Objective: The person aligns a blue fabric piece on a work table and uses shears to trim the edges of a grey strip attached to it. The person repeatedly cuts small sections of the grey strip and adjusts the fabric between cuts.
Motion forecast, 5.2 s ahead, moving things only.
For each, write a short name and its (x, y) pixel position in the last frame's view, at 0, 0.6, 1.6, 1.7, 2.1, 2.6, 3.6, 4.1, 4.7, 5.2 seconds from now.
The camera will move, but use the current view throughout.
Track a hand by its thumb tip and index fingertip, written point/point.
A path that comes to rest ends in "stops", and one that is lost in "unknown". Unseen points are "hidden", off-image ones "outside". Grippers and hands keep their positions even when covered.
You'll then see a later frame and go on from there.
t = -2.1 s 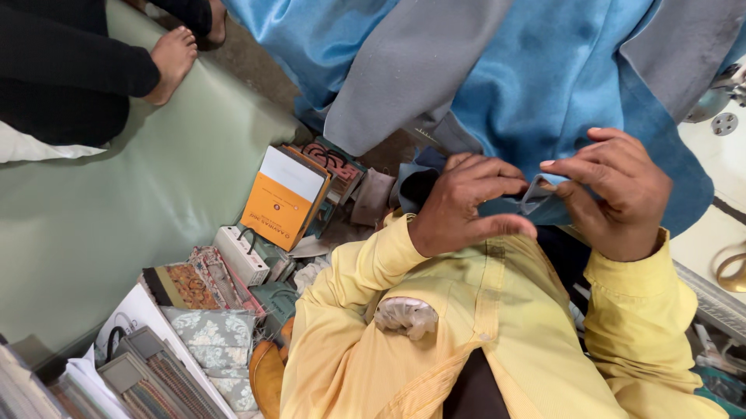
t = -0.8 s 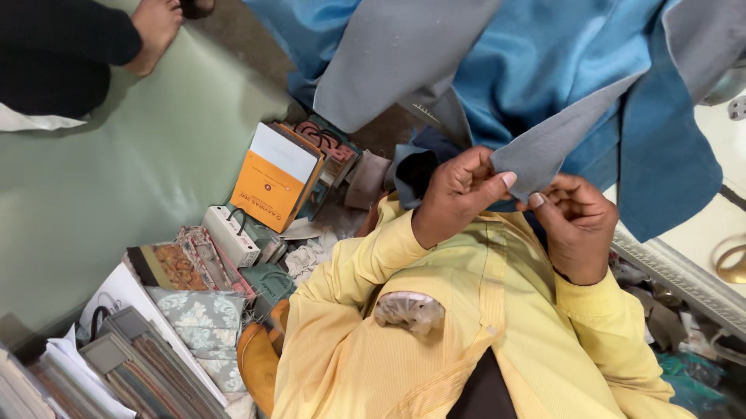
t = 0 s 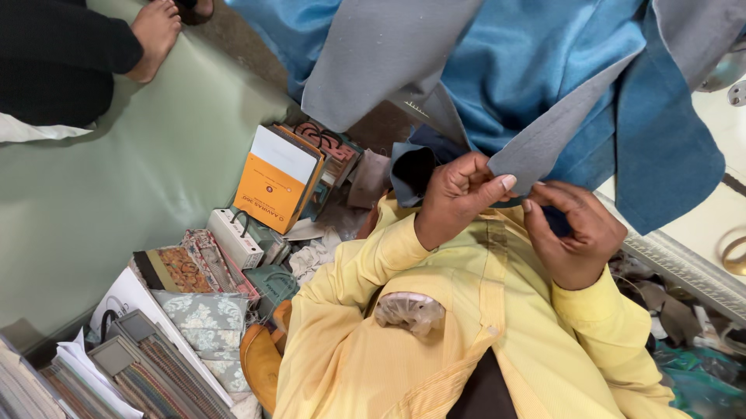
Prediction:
blue fabric with grey strip: (542, 72) (536, 70) (541, 57) (539, 55) (540, 64) (527, 69) outside outside (505, 62) (519, 72)
brass-handled shears: (734, 255) (734, 255) outside (724, 336) (581, 256) (568, 232) (666, 348) (637, 339) (591, 326) (564, 240)
left hand: (506, 183)/(504, 183) (487, 170)/(487, 169) (528, 172)/(516, 161) (517, 167)/(506, 163) (505, 173)/(508, 139) (512, 186)/(519, 160) (424, 117)/(430, 91) (430, 112)/(436, 82) (454, 162)/(445, 130) (516, 179)/(508, 188)
right hand: (531, 197)/(541, 189) (623, 215)/(607, 219) outside outside/(735, 289) (555, 189)/(540, 192) (538, 181)/(529, 179) (745, 354)/(734, 347) unknown

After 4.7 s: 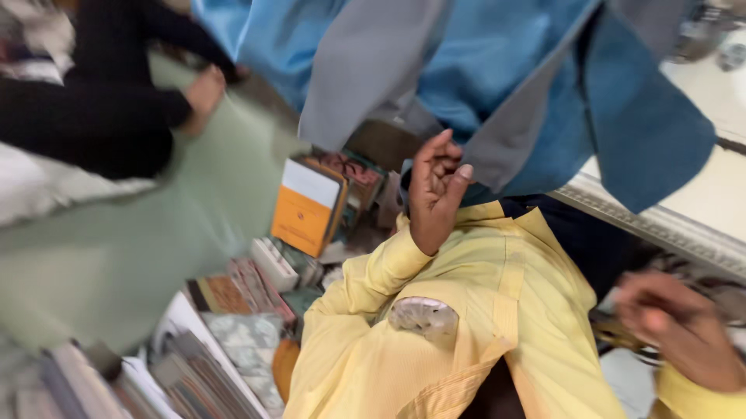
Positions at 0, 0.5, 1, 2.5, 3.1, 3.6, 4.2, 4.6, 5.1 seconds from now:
blue fabric with grey strip: (495, 76) (505, 82) (510, 83) (505, 82) stops
brass-handled shears: (627, 334) (592, 248) (574, 186) (553, 183) stops
left hand: (461, 175)/(448, 146) (525, 186)/(520, 196) (527, 190)/(529, 187) (515, 176)/(524, 183) (516, 175)/(524, 189) (524, 178)/(527, 183) stops
right hand: (647, 311)/(623, 293) (568, 203)/(552, 214) (567, 197)/(557, 207) (544, 192)/(539, 197) (551, 197)/(549, 195) (550, 195)/(551, 191) (544, 193)/(545, 193) (550, 196)/(555, 196) (550, 192)/(552, 187)

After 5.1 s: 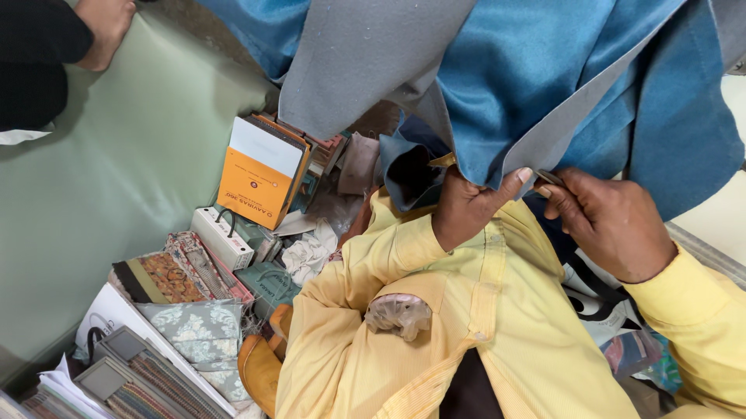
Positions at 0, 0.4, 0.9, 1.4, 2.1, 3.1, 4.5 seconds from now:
blue fabric with grey strip: (533, 64) (532, 60) (533, 60) (532, 68) (527, 51) (524, 54) (528, 20)
brass-handled shears: (550, 180) (547, 180) (557, 173) (573, 176) (567, 187) (558, 186) (534, 192)
left hand: (523, 174)/(523, 178) (521, 170)/(520, 177) (519, 171)/(522, 173) (484, 198)/(460, 177) (514, 154)/(498, 143) (510, 160)/(497, 145) (481, 132)/(489, 119)
right hand: (547, 192)/(546, 185) (538, 191)/(538, 191) (551, 177)/(539, 193) (561, 181)/(547, 190) (526, 172)/(522, 164) (516, 172)/(510, 169) (539, 184)/(513, 181)

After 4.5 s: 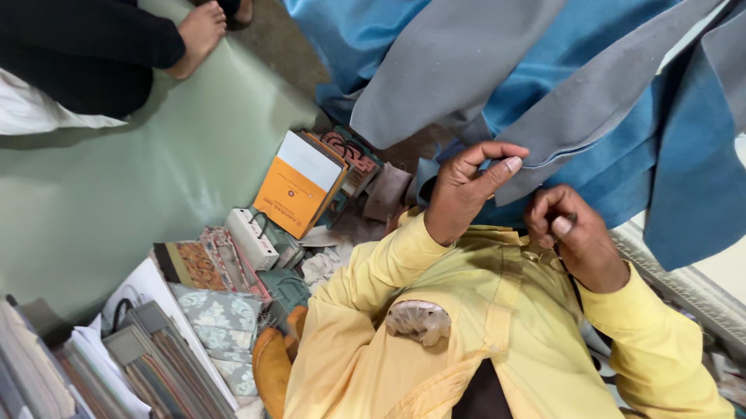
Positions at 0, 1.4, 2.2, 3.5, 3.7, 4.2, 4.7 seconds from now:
blue fabric with grey strip: (565, 76) (567, 81) (567, 81) (556, 87) stops
brass-handled shears: (559, 227) (553, 193) (581, 206) (597, 219) (597, 220) (596, 220) (606, 228)
left hand: (514, 166)/(522, 156) (528, 173)/(536, 165) (538, 177)/(539, 160) (533, 189)/(542, 159) (527, 185)/(535, 161) (522, 186)/(530, 162) (537, 196)/(551, 159)
right hand: (565, 219)/(539, 215) (550, 199)/(534, 205) (557, 199)/(556, 194) (550, 195)/(547, 202) (551, 193)/(543, 205) (561, 197)/(549, 200) (552, 209)/(548, 211)

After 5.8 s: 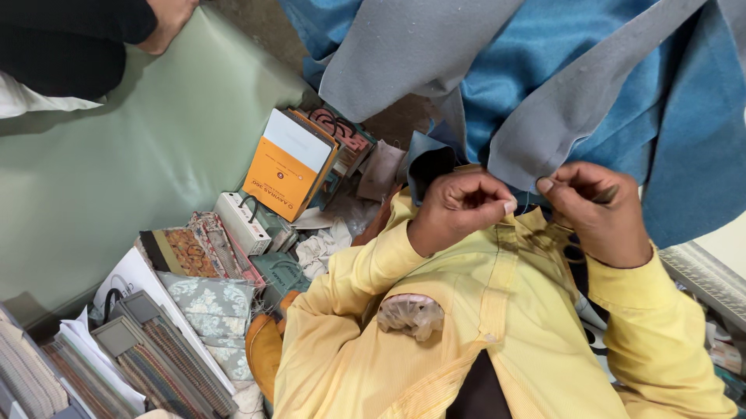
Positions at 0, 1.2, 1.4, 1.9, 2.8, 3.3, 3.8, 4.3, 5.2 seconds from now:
blue fabric with grey strip: (548, 64) (538, 76) (538, 78) (540, 77) (547, 73) (550, 64) (543, 64) (545, 65) (566, 13)
brass-handled shears: (600, 198) (528, 211) (528, 214) (528, 213) (571, 195) (577, 191) (565, 192) (587, 201) (592, 260)
left hand: (507, 206)/(509, 203) (504, 217)/(505, 211) (503, 219)/(506, 214) (503, 219)/(507, 211) (512, 181)/(509, 136) (511, 165)/(511, 152) (508, 160)/(509, 143) (523, 203)/(513, 140) (515, 133)/(534, 119)
right hand: (549, 185)/(548, 181) (527, 220)/(529, 216) (523, 224)/(529, 217) (520, 219)/(534, 217) (539, 187)/(533, 183) (542, 181)/(534, 171) (545, 185)/(545, 182) (553, 177)/(546, 176) (629, 190)/(583, 214)

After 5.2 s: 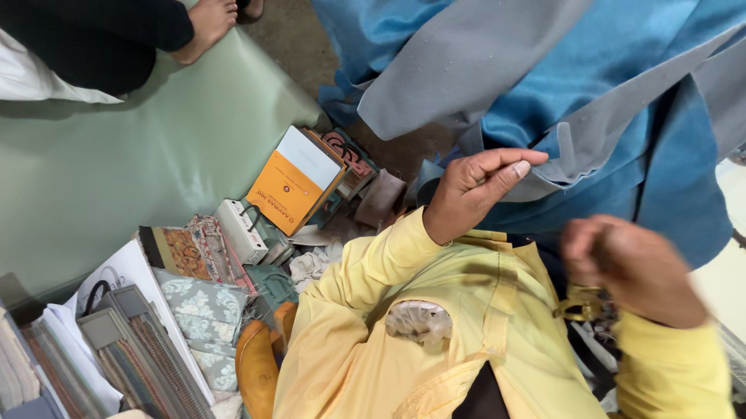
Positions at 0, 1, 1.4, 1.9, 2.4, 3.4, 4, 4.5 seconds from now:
brass-handled shears: (583, 291) (543, 199) (545, 197) (549, 190) (546, 188) (558, 190) (609, 217) (608, 225)
left hand: (521, 170)/(538, 160) (526, 175)/(542, 159) (526, 177)/(544, 160) (527, 177)/(544, 157) (522, 185)/(541, 159) (536, 186)/(541, 172) (516, 182)/(543, 158) (536, 207)/(545, 154)
right hand: (618, 229)/(575, 249) (542, 209)/(522, 210) (540, 206)/(523, 207) (542, 194)/(526, 197) (538, 187)/(528, 201) (548, 189)/(542, 197) (592, 191)/(588, 194) (558, 201)/(562, 195)

